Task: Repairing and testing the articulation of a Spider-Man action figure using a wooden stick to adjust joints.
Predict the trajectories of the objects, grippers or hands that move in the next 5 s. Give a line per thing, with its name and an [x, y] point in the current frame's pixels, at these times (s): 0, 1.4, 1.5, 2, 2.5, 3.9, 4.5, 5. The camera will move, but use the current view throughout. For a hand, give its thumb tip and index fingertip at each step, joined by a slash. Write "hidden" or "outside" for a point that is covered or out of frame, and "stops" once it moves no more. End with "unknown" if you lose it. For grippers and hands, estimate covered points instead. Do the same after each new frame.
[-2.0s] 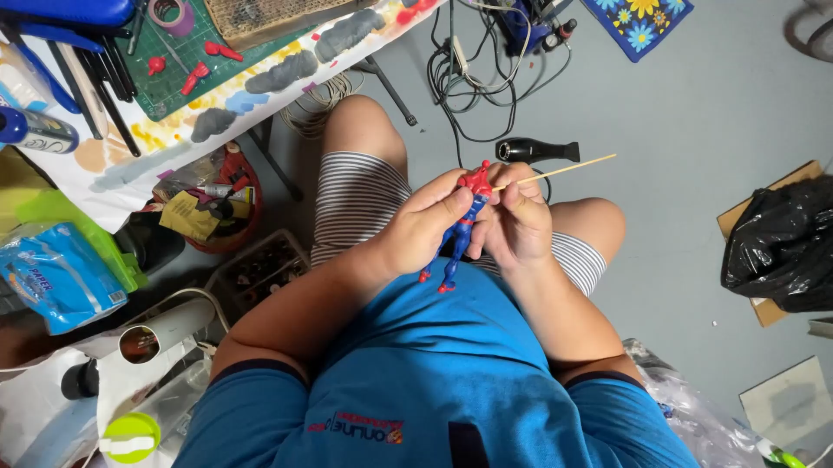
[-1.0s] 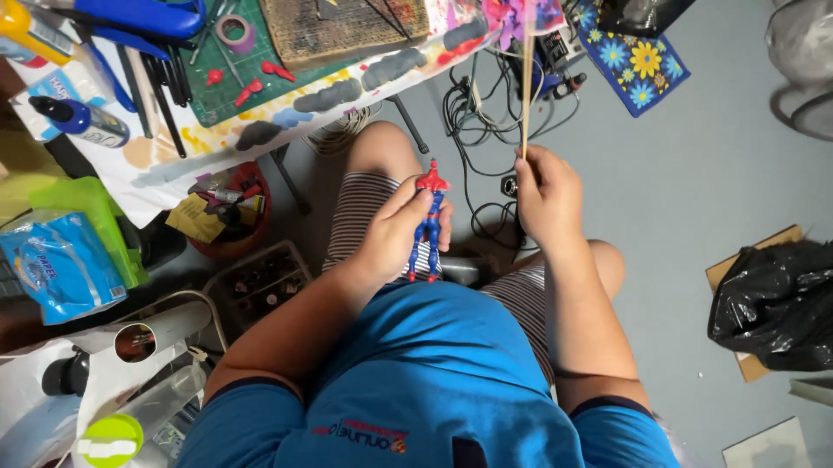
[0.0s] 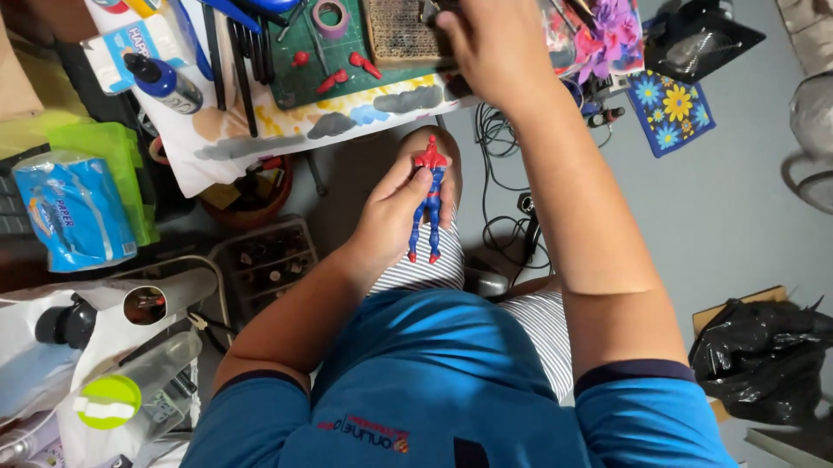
Spider-Man action figure: [428, 196] [538, 281] [539, 285] [540, 292] [536, 293] [535, 292] [534, 291] [541, 294]
small folded gray sandpaper piece: [428, 12] [591, 264] [587, 268] [571, 274] [566, 276] [557, 273] stops
left hand: [429, 173]/[450, 166] [545, 262]/[563, 253] [548, 265]/[564, 256] [554, 269]/[568, 264] [552, 269]/[565, 267] [550, 267]/[563, 269] [548, 265]/[560, 268] [561, 268]/[568, 276]
right hand: [450, 18]/[462, 12] [591, 268]/[592, 262] [588, 271]/[590, 267] [569, 276]/[578, 274] [557, 272]/[570, 275] [555, 271]/[568, 273] [554, 266]/[567, 266] [557, 266]/[570, 266]

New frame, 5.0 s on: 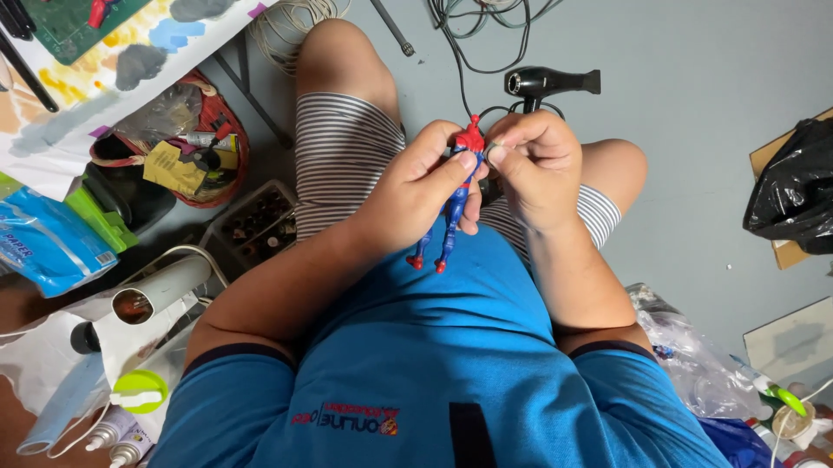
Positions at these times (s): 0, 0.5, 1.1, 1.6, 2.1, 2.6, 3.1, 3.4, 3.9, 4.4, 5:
small folded gray sandpaper piece: [491, 151] [494, 150] [497, 155] [495, 152] [497, 151] [498, 155] [499, 154] [502, 156] [499, 166] stops
right hand: [493, 147]/[508, 142] [496, 148]/[512, 142] [497, 153]/[511, 145] [498, 149]/[509, 142] [499, 151]/[511, 142] [499, 149]/[512, 144] [499, 151]/[512, 146] [507, 153]/[519, 150] [503, 165]/[518, 166] stops

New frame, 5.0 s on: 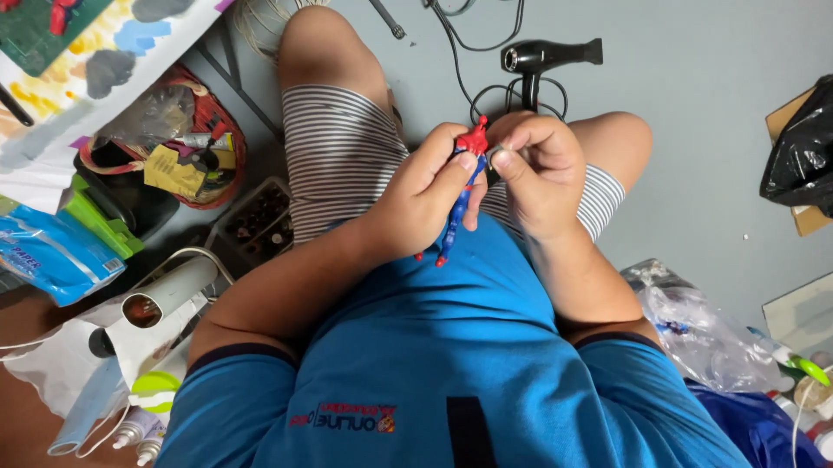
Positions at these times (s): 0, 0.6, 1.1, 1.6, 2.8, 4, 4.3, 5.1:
small folded gray sandpaper piece: [495, 155] [493, 158] [494, 158] [493, 157] [490, 155] [490, 151] [494, 149] [518, 139]
right hand: [493, 156]/[509, 153] [496, 155]/[510, 153] [495, 155]/[509, 153] [495, 155]/[508, 153] [491, 153]/[504, 151] [492, 149]/[505, 147] [495, 147]/[509, 145] [521, 133]/[533, 131]

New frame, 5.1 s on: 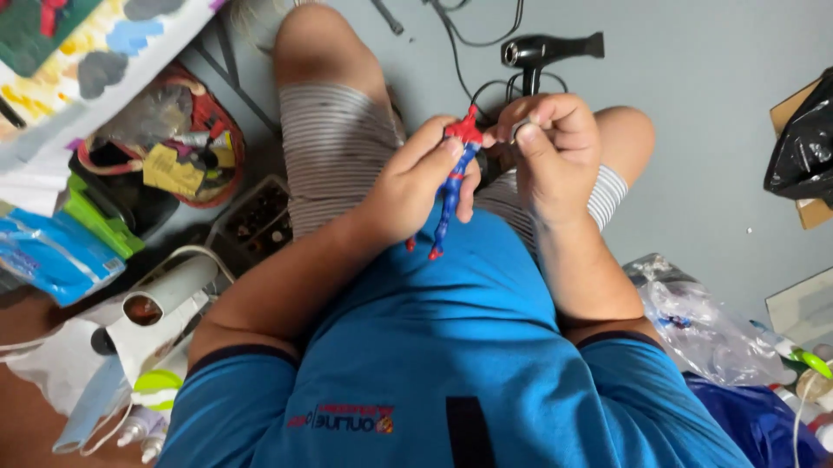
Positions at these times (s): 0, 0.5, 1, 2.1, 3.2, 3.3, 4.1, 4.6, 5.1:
Spider-Man action figure: [453, 177] [468, 177] [596, 456] [492, 145] [460, 134] [462, 131] [472, 138] [479, 151] [481, 154]
small folded gray sandpaper piece: [518, 130] [533, 120] [539, 75] [559, 114] [558, 112] [556, 108] [531, 114] [515, 128] [514, 127]
left hand: [455, 139]/[484, 132] [471, 164]/[495, 141] [513, 424]/[585, 373] [492, 117]/[526, 93] [484, 85]/[501, 96] [468, 68]/[498, 95] [476, 104]/[498, 98] [485, 119]/[505, 115] [488, 122]/[507, 120]
right hand: [520, 124]/[533, 121] [539, 116]/[549, 115] [539, 78]/[542, 76] [569, 111]/[575, 95] [568, 111]/[579, 96] [567, 107]/[578, 94] [536, 111]/[546, 99] [518, 120]/[528, 111] [515, 121]/[527, 115]

